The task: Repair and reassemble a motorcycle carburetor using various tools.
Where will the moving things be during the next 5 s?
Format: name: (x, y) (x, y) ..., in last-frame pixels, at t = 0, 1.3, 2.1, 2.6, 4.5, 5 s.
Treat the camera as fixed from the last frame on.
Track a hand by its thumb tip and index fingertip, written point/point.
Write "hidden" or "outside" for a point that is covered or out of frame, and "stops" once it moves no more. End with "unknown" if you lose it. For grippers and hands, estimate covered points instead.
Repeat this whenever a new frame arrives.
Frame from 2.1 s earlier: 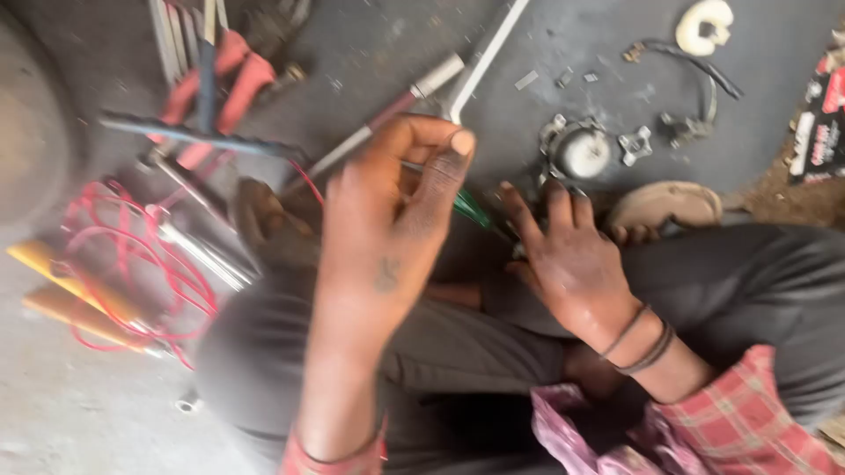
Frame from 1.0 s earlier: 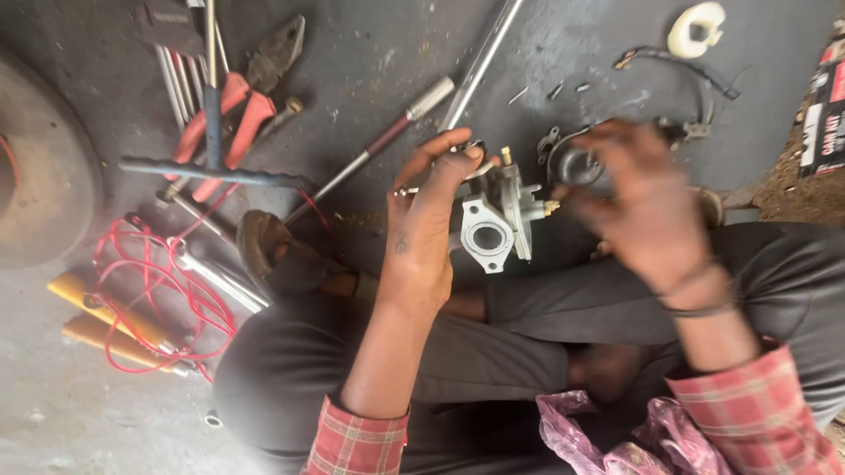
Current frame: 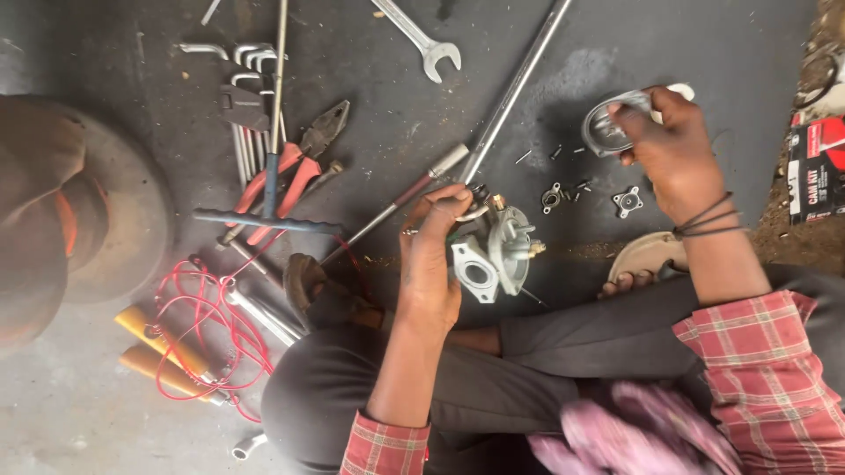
metal carburetor body: (492, 251) (495, 225) (499, 220) (487, 231) hidden hidden
metal float bowl: (617, 123) (664, 123) stops
white plastic carburetor float: (681, 91) (681, 91) (681, 91) (807, 118) hidden hidden
left hand: (461, 201)/(462, 194) (424, 191)/(462, 153) (418, 189)/(470, 164) (424, 182)/(498, 158) unknown
right hand: (616, 109)/(618, 112) (478, 328)/(489, 203) (782, 89)/(813, 66) (712, 115)/(771, 70) unknown

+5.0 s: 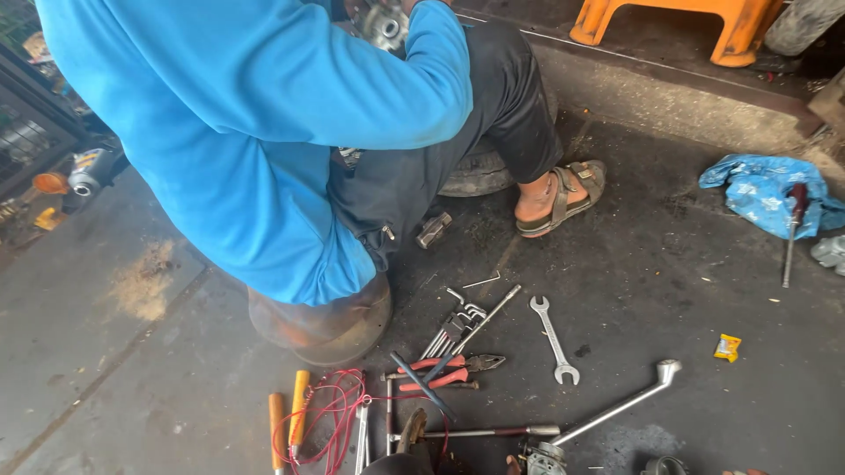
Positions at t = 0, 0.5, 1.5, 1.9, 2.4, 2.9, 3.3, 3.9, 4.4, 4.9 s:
white plastic carburetor float: hidden outside outside outside (609, 452) (592, 434) (598, 447) (600, 458) (600, 466) (609, 470)
small float needle valve: hidden hidden hidden hidden hidden hidden hidden (621, 474) outside outside

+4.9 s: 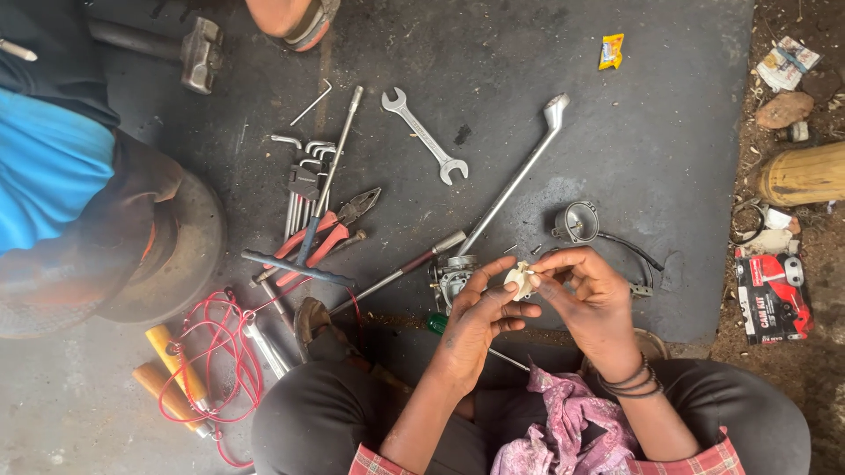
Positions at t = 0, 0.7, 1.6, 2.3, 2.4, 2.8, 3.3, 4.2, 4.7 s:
metal carburetor body: (454, 280) (454, 280) (454, 280) (454, 280) (454, 280) (454, 280) (454, 280) (453, 285) (474, 281)
white plastic carburetor float: (520, 281) (520, 279) (521, 287) (510, 288) (508, 286) (514, 285) (516, 272) (502, 273) (490, 284)
small float needle valve: (529, 272) (529, 267) hidden (544, 285) (540, 284) (530, 280) hidden hidden hidden
left hand: (509, 285)/(516, 263) (513, 283)/(530, 272) (539, 309)/(511, 280) (530, 308)/(499, 273) (524, 310)/(498, 269) (517, 312)/(502, 261) (454, 324)/(432, 252) (484, 308)/(425, 264) (490, 314)/(451, 236)
right hand: (537, 284)/(542, 266) (534, 275)/(542, 266) (539, 284)/(551, 262) (553, 269)/(549, 248) (550, 274)/(542, 255) (538, 292)/(526, 269) (539, 280)/(532, 260) (525, 280)/(518, 261) (516, 289)/(505, 270)

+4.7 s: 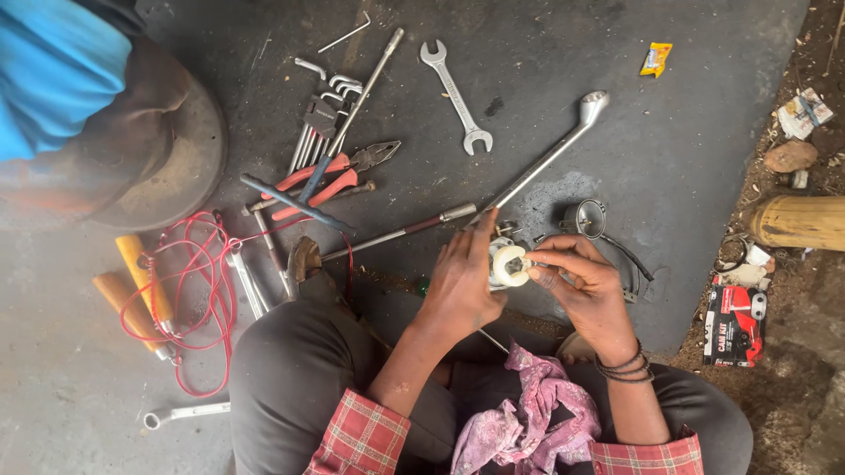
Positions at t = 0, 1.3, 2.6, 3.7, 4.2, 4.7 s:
metal carburetor body: (499, 257) (490, 256) (533, 259) (648, 216) (633, 283) (613, 369)
white plastic carburetor float: (510, 265) (501, 267) (521, 277) hidden hidden (626, 284)
left hand: (497, 293)/(486, 205) (495, 295)/(492, 210) (504, 294)/(530, 223) (612, 191)/(620, 189) unknown

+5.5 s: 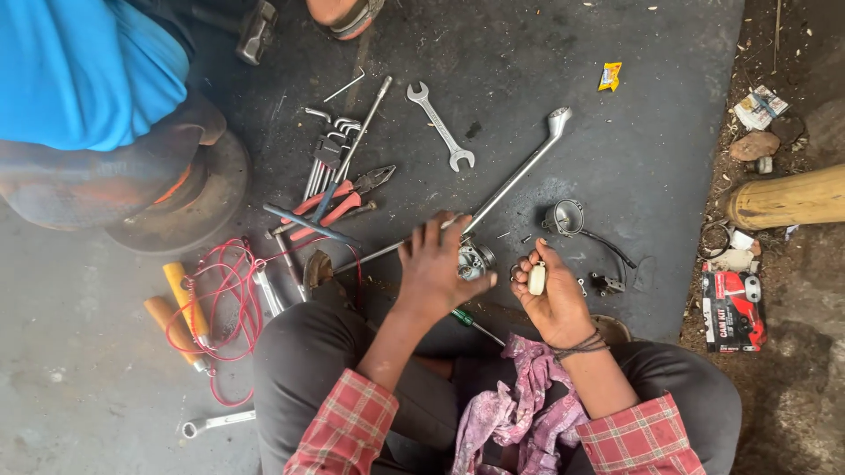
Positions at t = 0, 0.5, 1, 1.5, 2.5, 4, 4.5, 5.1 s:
white plastic carburetor float: (537, 278) (511, 263) (481, 245) (485, 245) (488, 234) (503, 203) (509, 224) (516, 250)
left hand: (484, 289)/(466, 220) (521, 290)/(507, 243) (492, 256)/(471, 218) (491, 254)/(474, 225) (490, 245)/(476, 215) (503, 205)/(493, 182) (514, 193)/(509, 169) (521, 264)/(509, 223)
right hand: (541, 241)/(537, 260) (551, 239)/(513, 243) (525, 270)/(506, 250) (523, 268)/(509, 246) (529, 264)/(519, 244) unknown

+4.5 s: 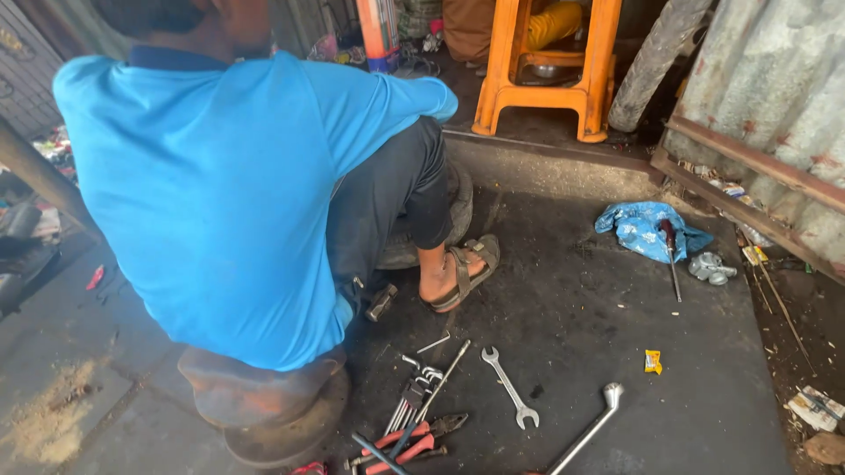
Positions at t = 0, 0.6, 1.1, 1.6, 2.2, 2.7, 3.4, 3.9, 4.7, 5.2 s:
left hand: (542, 460)/(533, 442) outside outside outside/(546, 470) outside/(548, 474) outside/(550, 474) outside/(534, 469) outside outside outside

